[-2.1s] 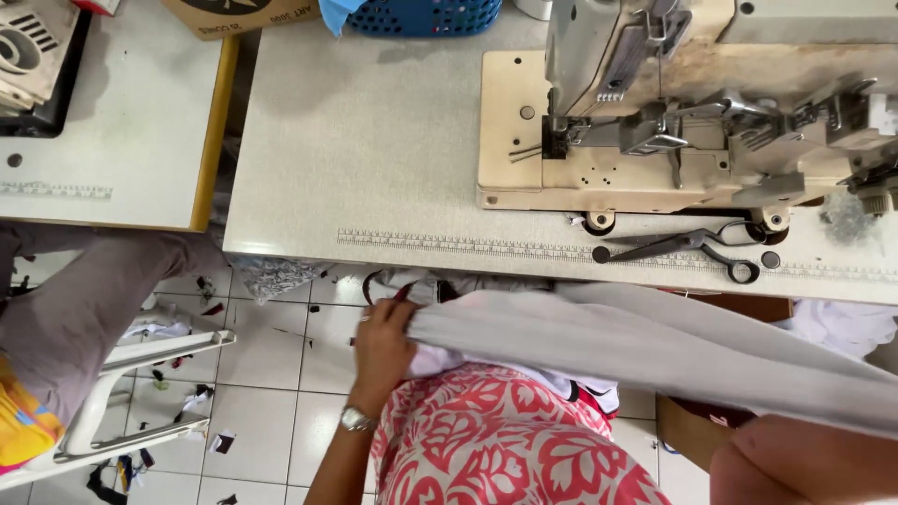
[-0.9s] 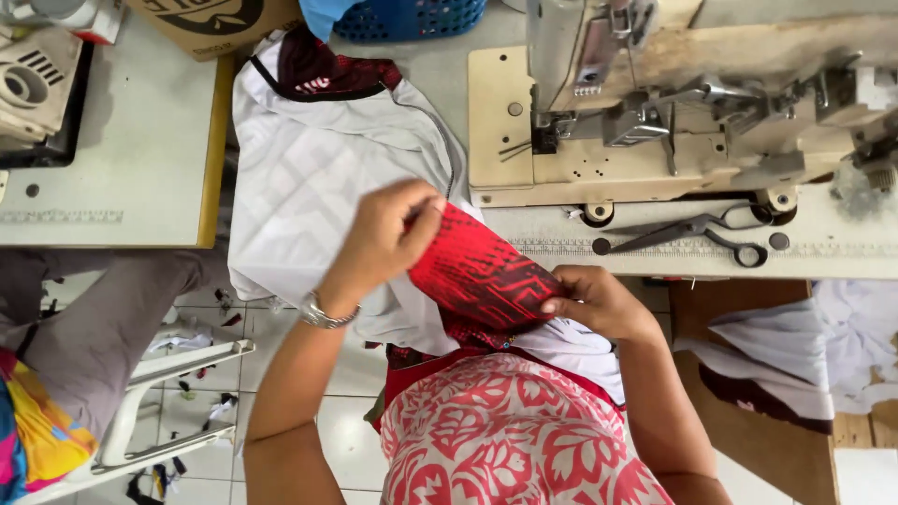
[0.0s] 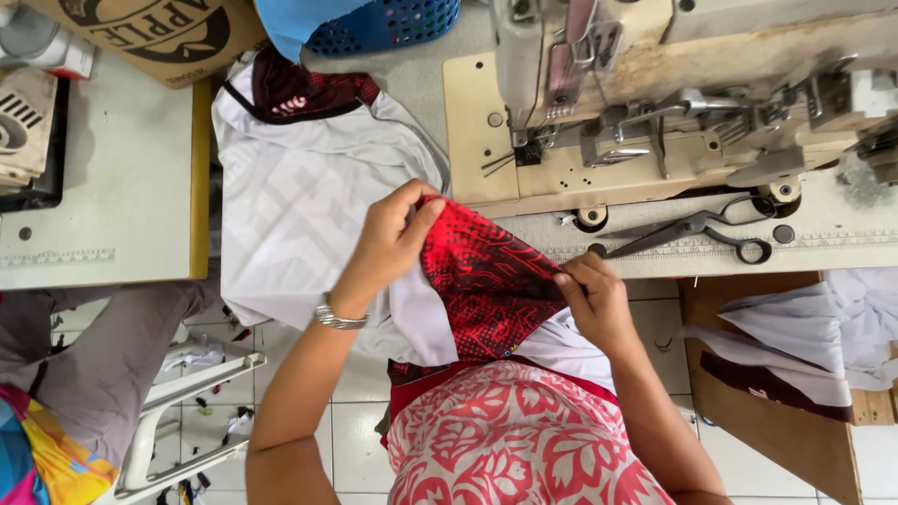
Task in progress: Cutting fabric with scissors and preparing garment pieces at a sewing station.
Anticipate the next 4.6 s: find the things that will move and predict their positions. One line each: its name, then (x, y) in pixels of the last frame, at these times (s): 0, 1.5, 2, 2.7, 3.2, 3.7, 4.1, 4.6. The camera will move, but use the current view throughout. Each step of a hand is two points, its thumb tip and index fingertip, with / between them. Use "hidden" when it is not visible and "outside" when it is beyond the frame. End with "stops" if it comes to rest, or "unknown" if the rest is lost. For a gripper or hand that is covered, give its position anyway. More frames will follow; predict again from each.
white jersey with red and black pattern: (386, 224) (389, 196) (379, 198) (354, 246) (348, 255) (380, 260) (387, 215) (389, 197)
left hand: (445, 205)/(447, 208) (508, 90)/(513, 88) (501, 64)/(501, 63) (368, 356)/(365, 358) (334, 372)/(363, 375) (506, 488)/(525, 473) (545, 252)/(525, 196) (535, 209)/(511, 142)
right hand: (558, 275)/(555, 277) (553, 232)/(545, 253) (536, 254)/(518, 254) (480, 293)/(451, 279) (431, 302)/(404, 269) (537, 373)/(519, 359) (543, 356)/(538, 358) (558, 293)/(549, 293)

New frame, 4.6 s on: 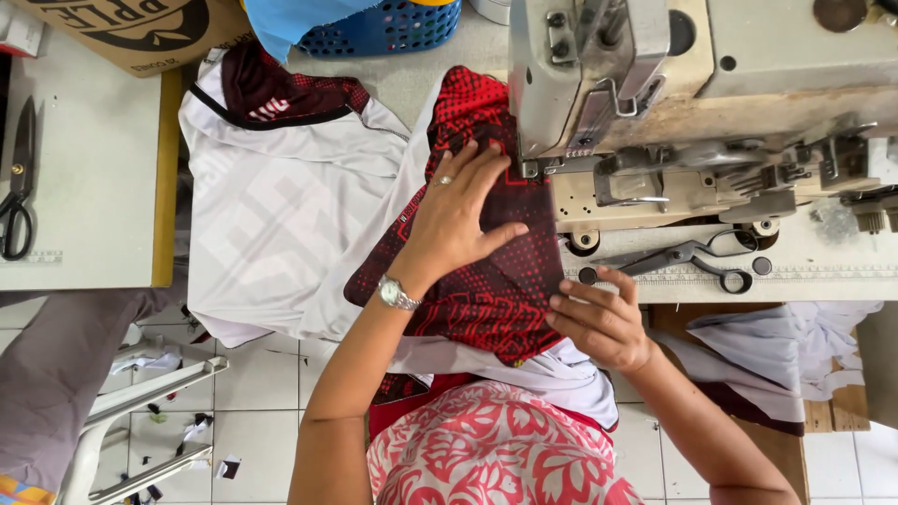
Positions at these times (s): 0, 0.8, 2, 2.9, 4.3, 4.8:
white jersey with red and black pattern: (379, 210) (358, 205) (347, 237) (370, 254) (341, 210) (297, 244)
left hand: (530, 230)/(509, 159) (497, 229)/(485, 220) (406, 355)/(397, 348) (531, 292)/(523, 246) (431, 149)/(425, 143) (321, 319)/(326, 315)
right hand: (553, 321)/(544, 320) (540, 220)/(522, 222) (532, 230)/(526, 218) (535, 426)/(520, 416) (536, 224)/(515, 225) (484, 250)/(473, 218)

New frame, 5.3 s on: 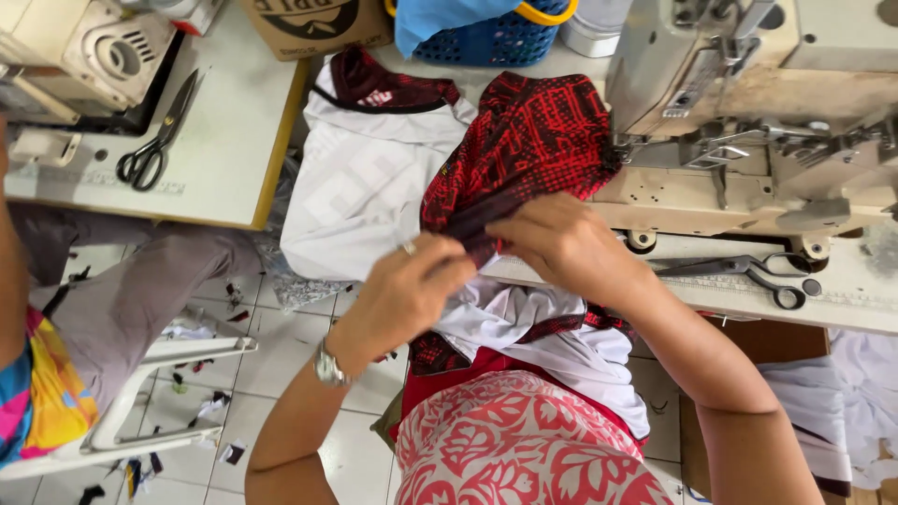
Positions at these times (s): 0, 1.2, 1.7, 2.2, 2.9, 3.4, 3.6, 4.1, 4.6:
white jersey with red and black pattern: (435, 168) (476, 138) (457, 140) (444, 142) (484, 168) (486, 162) (484, 158) (478, 145) (449, 133)
left hand: (459, 270)/(474, 274) (609, 183)/(598, 123) (589, 116)/(579, 78) (463, 150)/(459, 158) (600, 344)/(573, 335) (634, 223)/(621, 175) (632, 220)/(618, 169) (601, 168)/(595, 140) (583, 108)/(594, 92)
right hand: (503, 244)/(496, 230) (611, 240)/(603, 241) (613, 194)/(602, 185) (607, 188)/(604, 170) (607, 252)/(589, 240) (608, 322)/(595, 311) (609, 310)/(594, 301) (617, 248)/(603, 243) (605, 190)/(595, 191)

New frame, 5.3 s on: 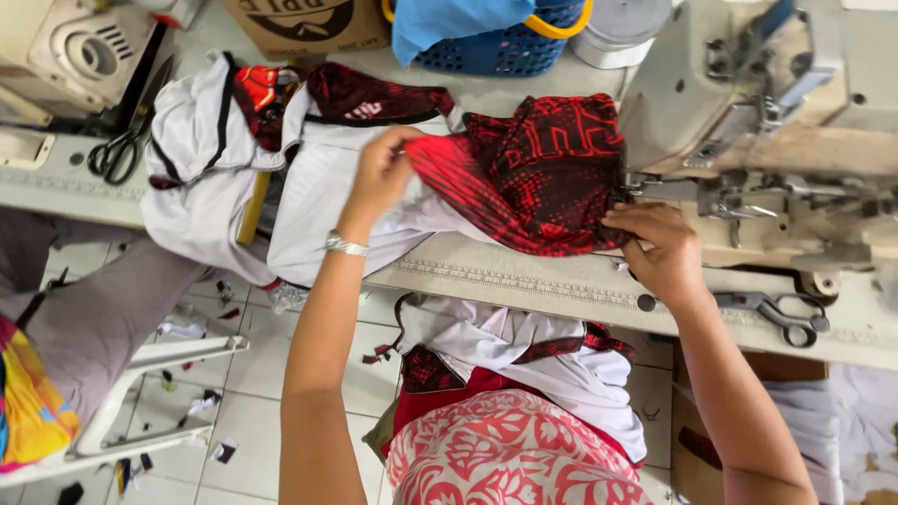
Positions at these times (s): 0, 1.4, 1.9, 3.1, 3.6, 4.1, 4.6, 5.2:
white jersey with red and black pattern: (435, 175) (505, 239) (491, 215) (454, 210) (459, 218) (511, 213) (495, 194) (477, 183)
left hand: (416, 155)/(429, 146) (625, 270)/(623, 233) (609, 208)/(617, 175) (592, 350)/(579, 323) (490, 318)/(481, 307) (592, 340)/(599, 333) (618, 242)/(617, 217) (609, 200)/(607, 148)
right hand: (634, 239)/(607, 223) (618, 423)/(605, 412) (634, 355)/(608, 342) (632, 232)/(608, 222) (588, 258)/(590, 242) (630, 350)/(608, 336) (629, 334)/(607, 324) (628, 252)/(618, 252)

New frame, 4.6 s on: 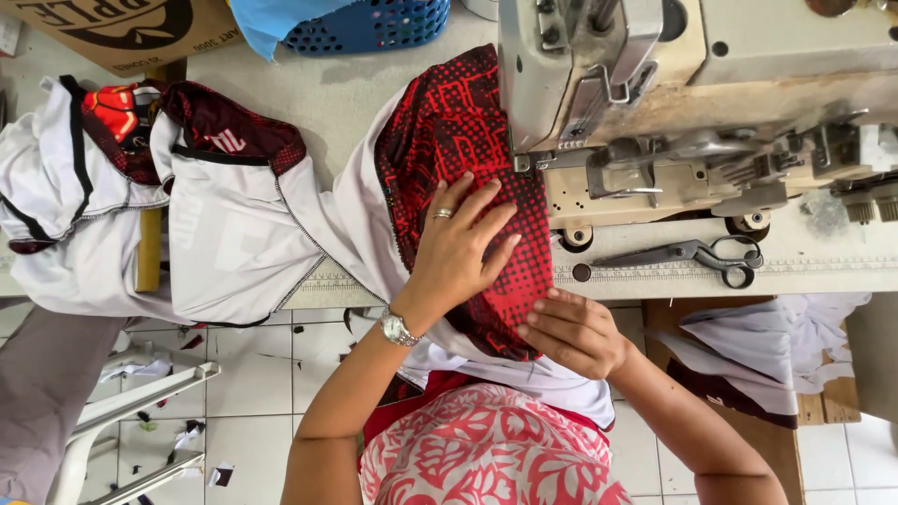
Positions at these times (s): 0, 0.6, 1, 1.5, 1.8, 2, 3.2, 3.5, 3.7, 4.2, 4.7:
white jersey with red and black pattern: (372, 210) (354, 199) (348, 206) (344, 212) (346, 209) (345, 210) (354, 203) (358, 205) (359, 205) (360, 208) (354, 196)
dark metal scissors: (692, 251) (692, 251) (692, 251) (698, 255) (671, 277) (616, 284) (629, 269) (633, 280) (631, 278) (614, 270) (652, 254)
left hand: (519, 235)/(515, 206) (509, 185)/(496, 128) (524, 281)/(505, 266) (432, 227)/(440, 206) (473, 212)/(475, 201) (470, 218)/(470, 210) (497, 299)/(505, 291) (508, 256)/(525, 245) (519, 233)/(529, 228) (522, 263)/(525, 264) (496, 290)/(491, 274)
right hand: (534, 342)/(515, 331) (524, 250)/(515, 250) (536, 221)/(514, 223) (623, 273)/(626, 247) (598, 268)/(593, 264) (552, 263)/(555, 255) (585, 241)/(579, 244) (574, 251)/(583, 250) (568, 254)/(579, 252) (539, 254)/(552, 244) (576, 266)/(571, 255)

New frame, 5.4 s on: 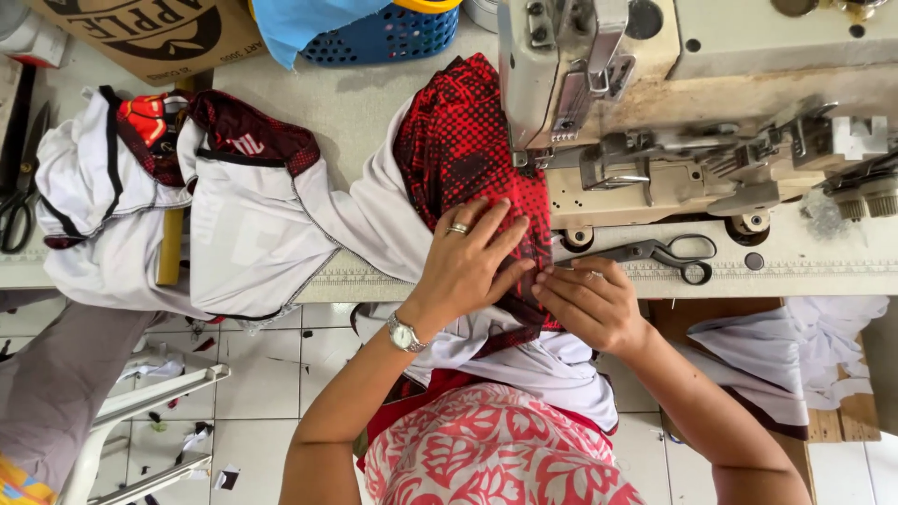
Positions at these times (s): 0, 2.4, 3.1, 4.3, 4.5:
white jersey with red and black pattern: (379, 203) (355, 186) (346, 191) (326, 191) (321, 195)
dark metal scissors: (650, 251) (650, 251) (651, 265) (599, 266) (575, 256)
left hand: (532, 259)/(529, 216) (493, 71)/(477, 60) (507, 199)/(494, 182) (462, 178)/(480, 162) (467, 188)/(473, 192)
right hand: (541, 299)/(530, 293) (863, 209)/(850, 213) (697, 292)/(685, 274) (644, 298)/(638, 311) (629, 277)/(620, 300)

